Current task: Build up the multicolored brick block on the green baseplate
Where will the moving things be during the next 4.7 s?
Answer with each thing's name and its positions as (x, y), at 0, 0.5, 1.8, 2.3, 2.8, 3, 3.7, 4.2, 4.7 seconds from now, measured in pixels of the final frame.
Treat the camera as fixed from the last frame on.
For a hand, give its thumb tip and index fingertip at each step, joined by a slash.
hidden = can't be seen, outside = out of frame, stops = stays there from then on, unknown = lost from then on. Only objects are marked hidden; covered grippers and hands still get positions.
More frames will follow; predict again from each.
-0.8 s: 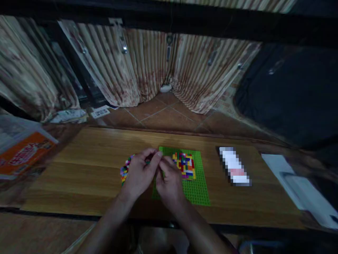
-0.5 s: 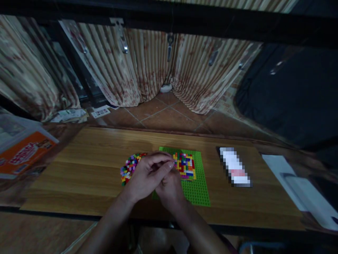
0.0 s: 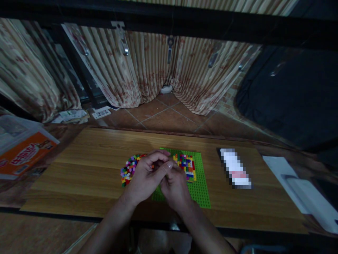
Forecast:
small pale pink brick: hidden (195, 149) hidden (203, 152) (195, 161) (192, 162) stops
left hand: (170, 163)/(171, 165) (165, 159)/(166, 157) (177, 169)/(174, 158) (180, 176)/(174, 158) (181, 176)/(175, 159) (181, 177)/(174, 158) (181, 177)/(173, 158) (181, 178)/(175, 160) (181, 177)/(175, 161)
right hand: (161, 171)/(150, 163) (195, 150)/(193, 144) (190, 155)/(187, 151) (205, 152)/(201, 151) (196, 161)/(194, 160) (194, 161)/(193, 162) (195, 159)/(195, 160) (194, 161)/(194, 161) (192, 159)/(193, 160)

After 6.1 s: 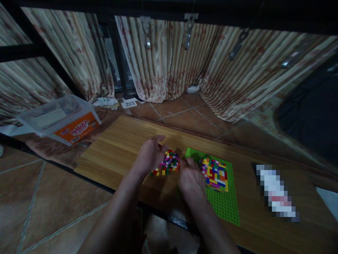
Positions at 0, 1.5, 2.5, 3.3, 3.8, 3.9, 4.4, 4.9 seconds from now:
left hand: (165, 146)/(165, 138) (168, 155)/(169, 157) (167, 154)/(168, 157) (165, 154)/(169, 155) (156, 152)/(160, 155) (154, 151)/(158, 155) (152, 151)/(155, 155) (157, 154)/(161, 154)
right hand: (186, 168)/(179, 162) (230, 172)/(227, 171) (228, 166)/(226, 168) (226, 166)/(224, 166) (234, 161)/(234, 162) (218, 160)/(217, 159) (164, 161)/(159, 155) (167, 163)/(163, 163)

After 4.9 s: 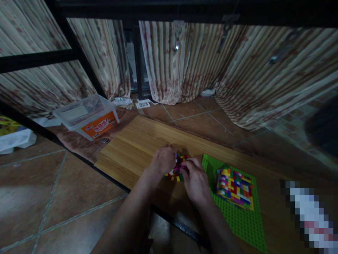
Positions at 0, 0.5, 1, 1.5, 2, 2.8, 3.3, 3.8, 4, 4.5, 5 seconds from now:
small magenta brick: (181, 168) (201, 165) (246, 171) (228, 175) (224, 177) (226, 177) hidden hidden hidden hidden hidden
small lavender brick: hidden hidden hidden hidden hidden (195, 163) (214, 171) (222, 174) (225, 175) (233, 177) (231, 176)
left hand: (173, 157)/(177, 158) (173, 158)/(176, 157) (174, 158)/(176, 158) (188, 160)/(191, 163) (190, 163)/(195, 166) (196, 165)/(198, 167) (219, 173)/(217, 169) (229, 175)/(223, 176) (211, 163)/(208, 166) (187, 157)/(188, 158) (184, 158)/(186, 160)
right hand: (183, 168)/(179, 167) (203, 169)/(199, 162) (249, 172)/(245, 167) (234, 177)/(225, 176) (231, 176)/(225, 177) (230, 176)/(223, 180) (223, 178)/(219, 172) (224, 179)/(218, 173) (247, 177)/(239, 172) (240, 179)/(232, 179) (234, 176)/(230, 177)

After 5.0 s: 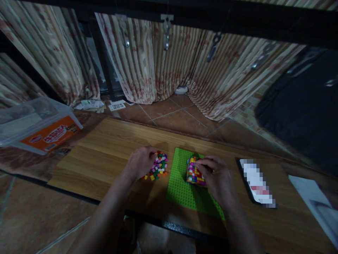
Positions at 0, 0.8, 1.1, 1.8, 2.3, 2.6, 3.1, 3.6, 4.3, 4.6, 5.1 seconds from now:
small purple brick: hidden hidden hidden (177, 163) (182, 166) (183, 167) (184, 165) (205, 161) (201, 166) stops
left hand: (155, 155)/(158, 157) (154, 165)/(158, 164) (158, 167)/(161, 166) (177, 165)/(178, 165) (182, 167)/(184, 167) (183, 168)/(185, 167) (184, 168)/(185, 168) (178, 163)/(180, 165) (187, 176)/(196, 162) (194, 181)/(199, 165) (196, 181)/(199, 164)
right hand: (197, 163)/(195, 165) (196, 164)/(195, 168) (197, 166)/(196, 163) (198, 163)/(194, 161) (186, 168)/(182, 167) (187, 168)/(183, 168) (188, 167)/(184, 168) (208, 164)/(206, 163) (203, 165)/(203, 167) stops

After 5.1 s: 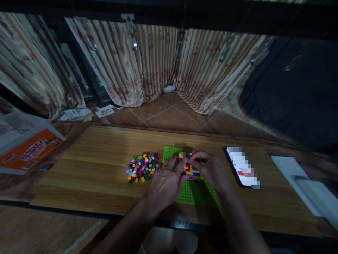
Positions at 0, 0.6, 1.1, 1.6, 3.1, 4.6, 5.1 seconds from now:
small orange brick: hidden hidden hidden (155, 174) (158, 165) (191, 162) hidden
left hand: (185, 176)/(186, 159) (185, 176)/(182, 151) (154, 152)/(149, 137) (142, 150)/(140, 140) (160, 163)/(161, 160) (168, 165)/(168, 160) (171, 166)/(172, 159)
right hand: (191, 159)/(191, 161) (193, 158)/(193, 159) (179, 158)/(177, 159) (157, 176)/(154, 174) (159, 166)/(157, 168) (191, 160)/(192, 162) (193, 159)/(192, 158)

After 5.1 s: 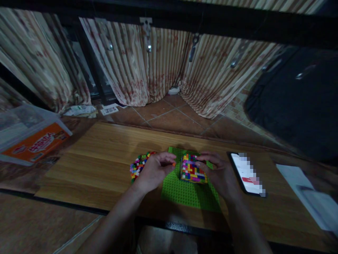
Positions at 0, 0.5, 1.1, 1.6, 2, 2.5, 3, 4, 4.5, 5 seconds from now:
small orange brick: (174, 164) (180, 167) (199, 161) (201, 165) (200, 166) (201, 166) hidden hidden hidden hidden
small lime green brick: hidden hidden hidden hidden hidden hidden (168, 161) (181, 168) (194, 164) (204, 161)
left hand: (176, 168)/(177, 161) (183, 173)/(181, 157) (160, 157)/(162, 151) (142, 158)/(147, 157) (140, 161)/(147, 157) (142, 160)/(147, 161) (169, 162)/(169, 160) (184, 171)/(182, 167) (181, 170)/(181, 168) (144, 161)/(147, 161)
right hand: (198, 162)/(197, 161) (185, 168)/(177, 165) (201, 163)/(199, 161) (201, 164)/(200, 163) (199, 165)/(200, 164) (199, 165)/(200, 164) (192, 162)/(188, 158) (184, 170)/(178, 169) (183, 171)/(177, 169) (208, 164)/(206, 162)

